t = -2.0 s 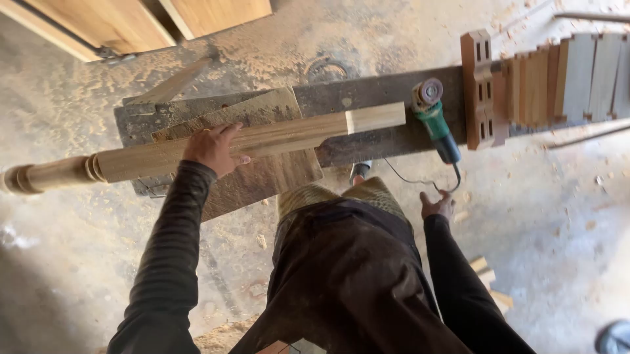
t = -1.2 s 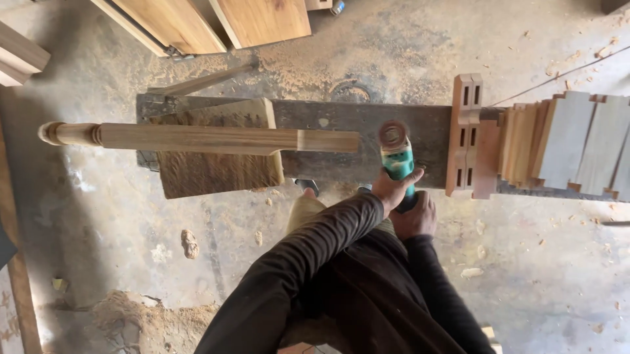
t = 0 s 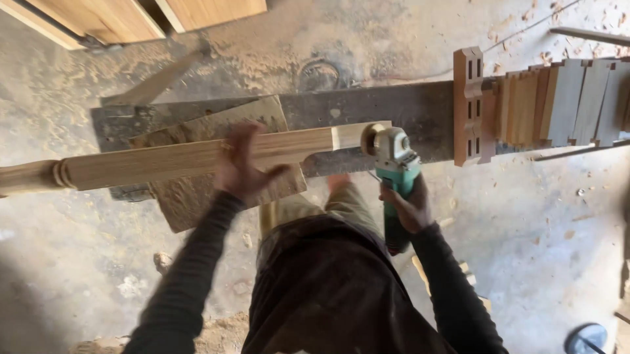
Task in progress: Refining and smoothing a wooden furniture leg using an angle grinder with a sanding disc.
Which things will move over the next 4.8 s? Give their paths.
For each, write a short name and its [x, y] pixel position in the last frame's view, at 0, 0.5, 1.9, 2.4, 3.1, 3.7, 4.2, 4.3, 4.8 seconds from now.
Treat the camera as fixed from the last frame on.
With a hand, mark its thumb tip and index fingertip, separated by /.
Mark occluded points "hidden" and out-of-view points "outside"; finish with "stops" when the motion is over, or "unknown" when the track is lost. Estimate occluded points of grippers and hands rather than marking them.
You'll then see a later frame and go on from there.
green angle grinder: [397, 179] [367, 170] [362, 164] [360, 164] [392, 165] [360, 167] [358, 168] [360, 168] [370, 170]
left hand: [290, 167]/[261, 126] [256, 173]/[242, 135] [256, 173]/[242, 137] [257, 173]/[243, 137] [255, 172]/[242, 136] stops
right hand: [387, 190]/[395, 170] [348, 180]/[373, 156] [344, 175]/[369, 155] [342, 177]/[367, 157] [371, 174]/[398, 165] [342, 178]/[366, 160] [341, 178]/[365, 161] [343, 180]/[367, 162] [350, 178]/[378, 166]

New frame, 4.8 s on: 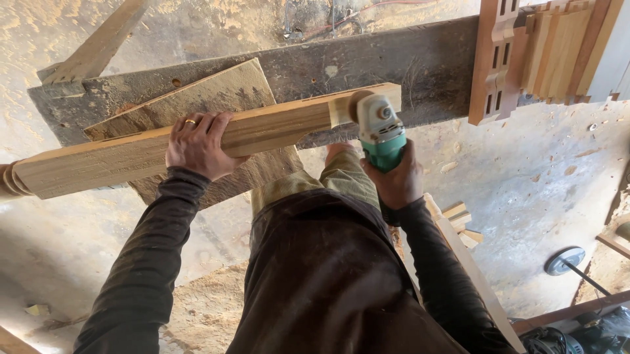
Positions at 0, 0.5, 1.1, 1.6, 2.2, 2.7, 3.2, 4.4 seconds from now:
green angle grinder: [384, 146] [370, 149] [391, 143] [372, 152] [368, 153] [401, 146] [368, 155] [415, 145]
right hand: [363, 160]/[393, 142] [352, 166]/[378, 143] [369, 157]/[400, 140] [352, 169]/[381, 147] [350, 170]/[378, 144] [377, 159]/[409, 147] [350, 171]/[377, 148] [392, 157]/[425, 148]

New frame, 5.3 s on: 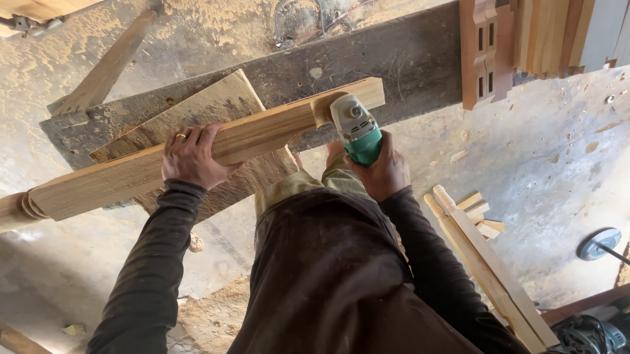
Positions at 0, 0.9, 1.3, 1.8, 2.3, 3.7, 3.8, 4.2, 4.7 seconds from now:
turned wooden furniture leg: [189, 155] [190, 152] [177, 141] [187, 155] [193, 149] stops
green angle grinder: [361, 141] [411, 119] [446, 167] [436, 181] [363, 154] [254, 176] [273, 176] [324, 161] [308, 162]
left hand: [243, 159]/[219, 128] [243, 156]/[218, 124] [242, 147]/[214, 110] [264, 159]/[236, 113] [369, 185]/[364, 168] [264, 189]/[269, 173] [282, 190]/[285, 174] [338, 176]/[336, 163] [324, 180]/[324, 165]
right hand: [346, 159]/[373, 137] [385, 134]/[415, 128] [429, 164]/[447, 158] [421, 187]/[433, 175] [351, 175]/[374, 155] [259, 200]/[268, 174] [277, 195]/[286, 174] [326, 182]/[336, 167] [306, 184]/[319, 168]

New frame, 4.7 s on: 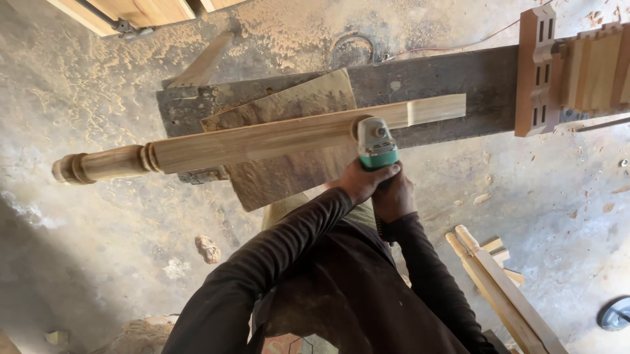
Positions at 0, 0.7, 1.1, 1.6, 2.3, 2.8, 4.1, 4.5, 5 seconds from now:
green angle grinder: [378, 156] [307, 160] [350, 147] [400, 140] [369, 148] [293, 160] [415, 145] [381, 159] [426, 152]
left hand: [396, 171]/[389, 162] [320, 166]/[318, 159] [367, 155]/[359, 151] [418, 151]/[408, 144] [384, 162]/[379, 154] [308, 172]/[305, 163] [430, 158]/[416, 151] [404, 173]/[396, 164] [443, 164]/[428, 157]
right hand: [374, 176]/[387, 163] [311, 181]/[318, 153] [356, 166]/[363, 141] [399, 161]/[408, 149] [365, 171]/[377, 158] [300, 182]/[308, 163] [403, 168]/[418, 159] [381, 180]/[392, 161] [415, 176]/[429, 164]

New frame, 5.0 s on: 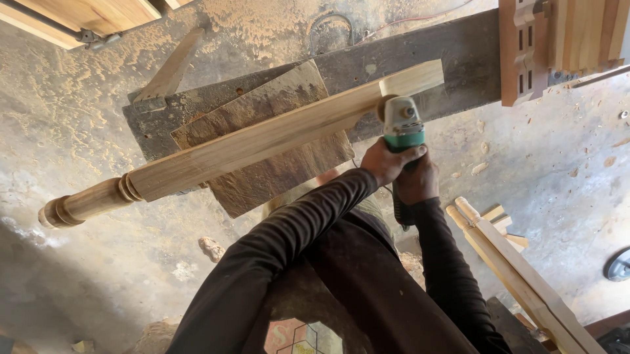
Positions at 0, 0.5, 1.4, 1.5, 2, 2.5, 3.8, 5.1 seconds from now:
turned wooden furniture leg: [248, 145] [248, 145] [248, 145] [248, 145] [248, 145] [248, 145] [248, 145] [300, 128]
green angle grinder: [405, 138] [385, 138] [262, 188] [249, 193] [194, 208] [251, 195] [257, 192] [270, 189]
left hand: [421, 149]/[408, 143] [403, 151]/[379, 142] [275, 201]/[273, 190] [262, 205]/[262, 194] [211, 213]/[217, 201] [259, 210]/[261, 198] [265, 205]/[269, 190] [139, 201]/[143, 202]
right hand: [395, 163]/[409, 150] [379, 163]/[392, 147] [270, 210]/[273, 184] [256, 216]/[259, 185] [210, 226]/[199, 198] [257, 218]/[257, 193] [262, 214]/[264, 192] [259, 204]/[273, 182]

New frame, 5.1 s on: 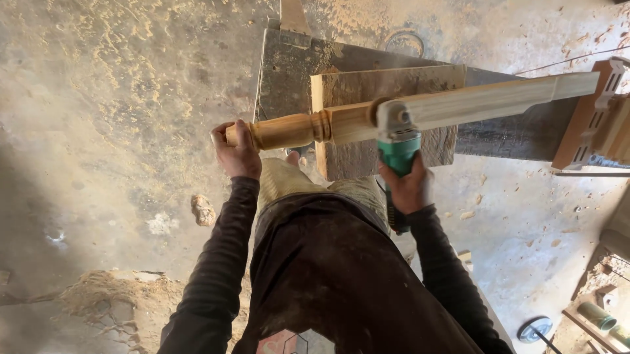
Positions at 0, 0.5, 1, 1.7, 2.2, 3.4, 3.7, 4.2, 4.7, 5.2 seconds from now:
green angle grinder: [398, 152] [382, 150] [407, 152] [412, 156] [371, 163] [446, 161] [436, 161] [370, 165] [396, 153] [456, 149]
right hand: [381, 164]/[399, 148] [367, 167]/[385, 149] [388, 162]/[407, 148] [392, 168]/[411, 155] [361, 182]/[379, 160] [428, 170]/[443, 162] [420, 170]/[437, 160] [359, 184]/[377, 157] [381, 170]/[399, 153] [437, 155]/[451, 150]

